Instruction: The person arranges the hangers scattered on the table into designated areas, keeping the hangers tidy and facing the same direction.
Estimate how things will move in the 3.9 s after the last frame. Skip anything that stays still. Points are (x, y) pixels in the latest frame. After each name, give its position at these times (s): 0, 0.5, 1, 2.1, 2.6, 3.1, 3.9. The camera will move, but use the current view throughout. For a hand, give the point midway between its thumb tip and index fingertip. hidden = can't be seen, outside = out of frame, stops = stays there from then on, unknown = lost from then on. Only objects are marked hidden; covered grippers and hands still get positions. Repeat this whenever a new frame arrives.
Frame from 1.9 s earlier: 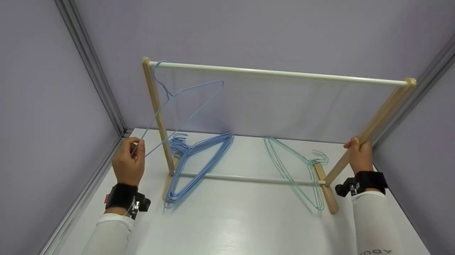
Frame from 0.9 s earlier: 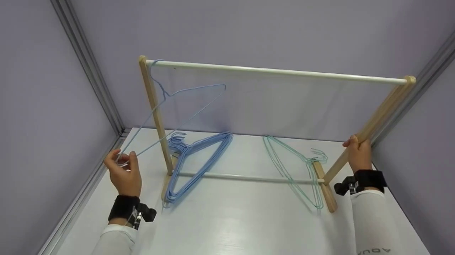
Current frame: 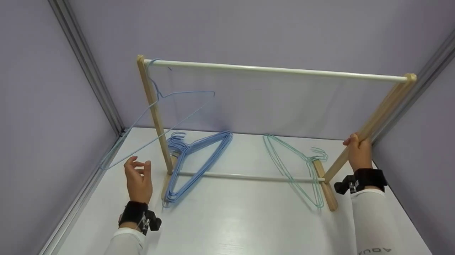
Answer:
blue wire hanger: hidden hidden hidden hidden hidden (194, 155) (208, 152)
left hand: (145, 158) (171, 169) (176, 174) (174, 176) (172, 170) (177, 164) (190, 161)

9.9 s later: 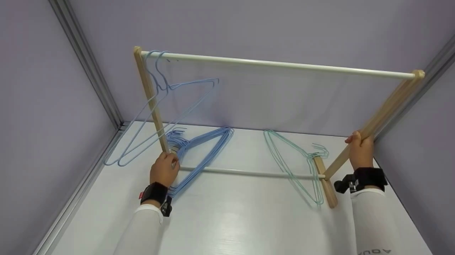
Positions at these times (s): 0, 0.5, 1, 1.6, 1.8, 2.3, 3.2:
blue wire hanger: hidden hidden hidden hidden (199, 151) (206, 147) (234, 136)
left hand: (179, 160) (180, 165) (178, 164) (177, 161) (179, 159) (189, 158) (208, 152)

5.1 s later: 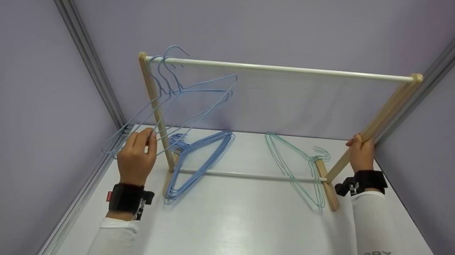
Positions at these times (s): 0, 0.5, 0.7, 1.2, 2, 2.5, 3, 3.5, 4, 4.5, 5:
blue wire hanger: (187, 107) (179, 113) (177, 113) (171, 112) stops
left hand: (154, 132) (148, 135) (146, 136) (144, 138) (137, 136) (140, 139) (148, 145) (161, 153) (172, 160) (180, 168) (176, 174)

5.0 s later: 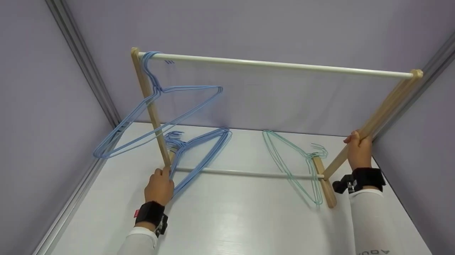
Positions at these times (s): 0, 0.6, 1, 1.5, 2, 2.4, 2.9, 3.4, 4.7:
blue wire hanger: hidden hidden (194, 156) (194, 156) (196, 156) (200, 156) (208, 157) (215, 156) (213, 125)
left hand: (172, 173) (171, 174) (169, 175) (166, 171) (170, 170) (175, 169) (186, 167) (196, 169) (178, 149)

